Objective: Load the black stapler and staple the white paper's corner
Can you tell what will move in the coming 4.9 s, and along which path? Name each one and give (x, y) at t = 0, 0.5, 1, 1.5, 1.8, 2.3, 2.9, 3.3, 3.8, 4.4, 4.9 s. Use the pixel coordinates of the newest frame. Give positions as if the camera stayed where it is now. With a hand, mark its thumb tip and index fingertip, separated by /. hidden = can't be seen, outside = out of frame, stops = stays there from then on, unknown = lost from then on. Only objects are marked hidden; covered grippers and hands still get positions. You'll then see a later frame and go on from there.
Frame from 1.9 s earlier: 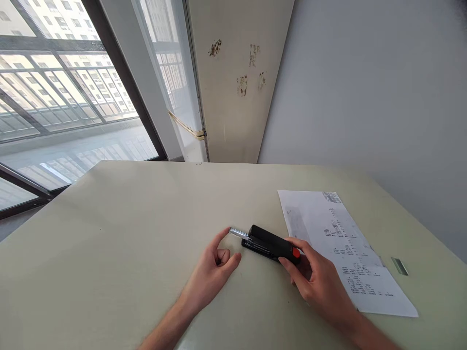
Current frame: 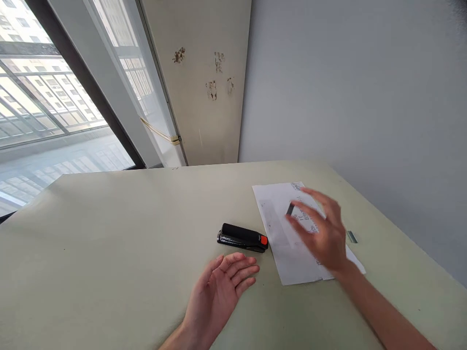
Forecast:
black stapler: (242, 238) (242, 238) (242, 238) (229, 219) (193, 203) (167, 193) stops
white printed paper: (296, 234) (296, 234) (296, 234) (296, 234) (296, 234) (296, 234) (296, 234) (296, 234) (296, 234) (294, 230) (225, 256)
short strip of staples: (290, 209) (334, 207) (326, 208) stops
left hand: (225, 255)/(244, 258) (231, 261)/(241, 266) (221, 248)/(215, 237) (222, 226)/(212, 205) (186, 210)/(176, 195) (161, 199)/(151, 188) (137, 202)/(130, 200) (161, 223)/(158, 221) (168, 225)/(169, 227) (169, 226)/(170, 228) (172, 228)/(174, 228)
right hand: (290, 217)/(289, 206) (326, 203)/(329, 201) (277, 234)/(271, 228) (274, 233)/(266, 231) (272, 234)/(267, 239) (269, 236)/(265, 240) (268, 235)/(264, 241) (283, 224)/(278, 225) (346, 242)/(345, 227) (329, 253)/(326, 231) (267, 272)/(257, 248)

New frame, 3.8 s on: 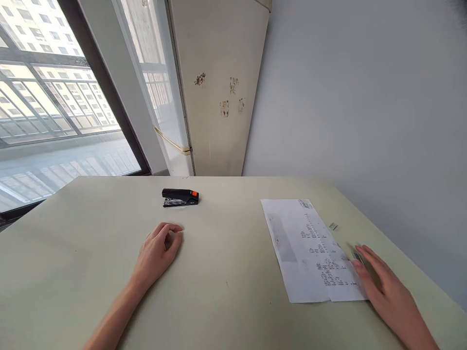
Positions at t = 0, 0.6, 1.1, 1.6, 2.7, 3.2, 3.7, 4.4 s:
black stapler: (180, 197) (180, 197) (180, 197) (180, 197) (180, 197) (180, 197) (188, 195) (265, 236)
white printed paper: (309, 247) (305, 247) (239, 268) (186, 280) (173, 267) stops
left hand: (182, 232)/(181, 234) (182, 233)/(182, 235) (185, 235)/(185, 235) (173, 241)/(166, 220) (152, 232)/(153, 223) (146, 228)/(146, 225) (189, 197)/(185, 192) (268, 243)/(259, 234)
right hand: (356, 263)/(354, 247) (338, 273)/(334, 250) (276, 288)/(267, 262) (221, 318)/(207, 277) (233, 296)/(214, 288) (235, 286)/(228, 295) (238, 288)/(229, 294) (285, 226)/(279, 228)

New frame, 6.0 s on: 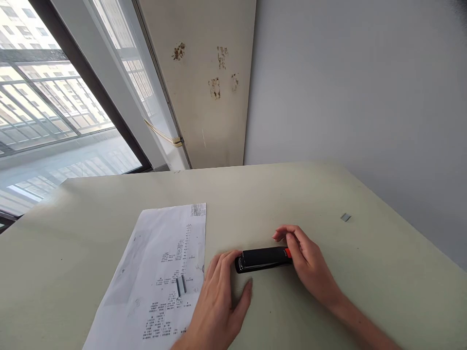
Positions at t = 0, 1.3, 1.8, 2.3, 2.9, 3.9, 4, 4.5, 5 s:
black stapler: (263, 259) (262, 260) (264, 261) (265, 271) (276, 268) (277, 261) stops
long strip of staples: (181, 285) (181, 285) (181, 285) (181, 285) (181, 285) (181, 285) (181, 287) (186, 272) (189, 259)
left hand: (248, 284)/(247, 255) (246, 285)/(246, 257) (246, 282)/(251, 262) (247, 284)/(249, 283) (241, 281)/(245, 282) (178, 300)/(190, 282) (179, 298)/(190, 281) (185, 276)/(188, 273) (183, 264)/(189, 253)
right hand: (288, 232)/(277, 236) (287, 234)/(276, 239) (288, 234)/(277, 239) (272, 256)/(267, 258) (275, 277)/(273, 264) (271, 270)/(271, 259) stops

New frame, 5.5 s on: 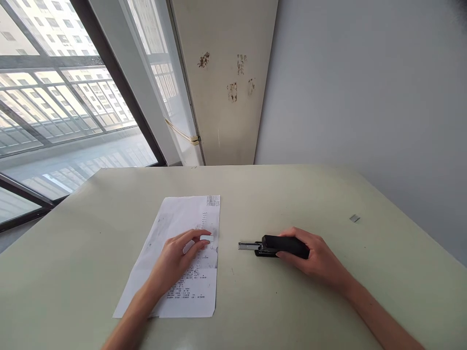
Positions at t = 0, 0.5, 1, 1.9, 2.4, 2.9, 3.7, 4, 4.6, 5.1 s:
long strip of staples: (207, 238) (223, 239) (237, 243) (246, 246) (246, 246) (247, 246) (247, 246) (247, 246) (251, 253) (254, 254)
left hand: (204, 240)/(209, 236) (221, 242)/(227, 238) (237, 245)/(242, 242) (246, 248)/(252, 246) (246, 248)/(251, 245) (246, 249)/(250, 245) (239, 249)/(242, 242) (237, 247)/(240, 246) (246, 252)/(245, 254) (249, 254)/(248, 254)

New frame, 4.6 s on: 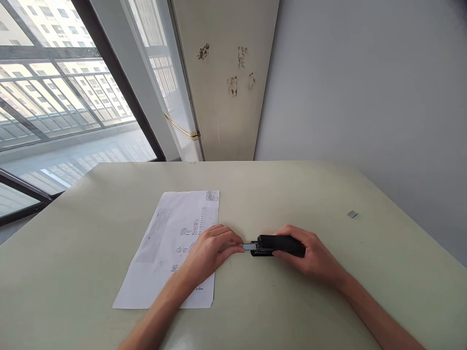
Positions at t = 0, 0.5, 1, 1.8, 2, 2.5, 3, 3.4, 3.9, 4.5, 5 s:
white printed paper: (178, 246) (178, 246) (178, 246) (178, 246) (178, 246) (178, 246) (181, 247) (181, 249) (194, 278) (209, 295) (228, 300)
left hand: (243, 246)/(242, 248) (247, 248)/(246, 248) (258, 254)/(253, 252) (264, 252)/(256, 247) (265, 252)/(256, 247) (264, 254)/(255, 249) (198, 192)/(196, 191) (189, 188)/(187, 192) (205, 203)/(201, 215) (209, 222)/(203, 237) (216, 230)/(215, 245)

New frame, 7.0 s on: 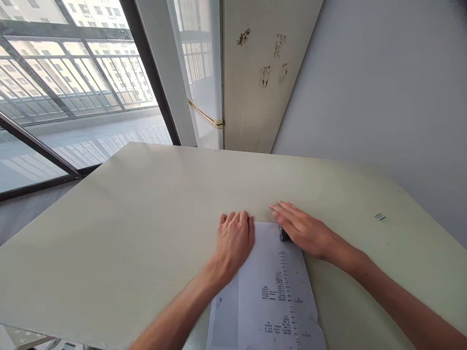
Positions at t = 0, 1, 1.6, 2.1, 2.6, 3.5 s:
black stapler: (286, 235) (285, 236) (285, 236) (284, 238) (332, 237) (289, 232)

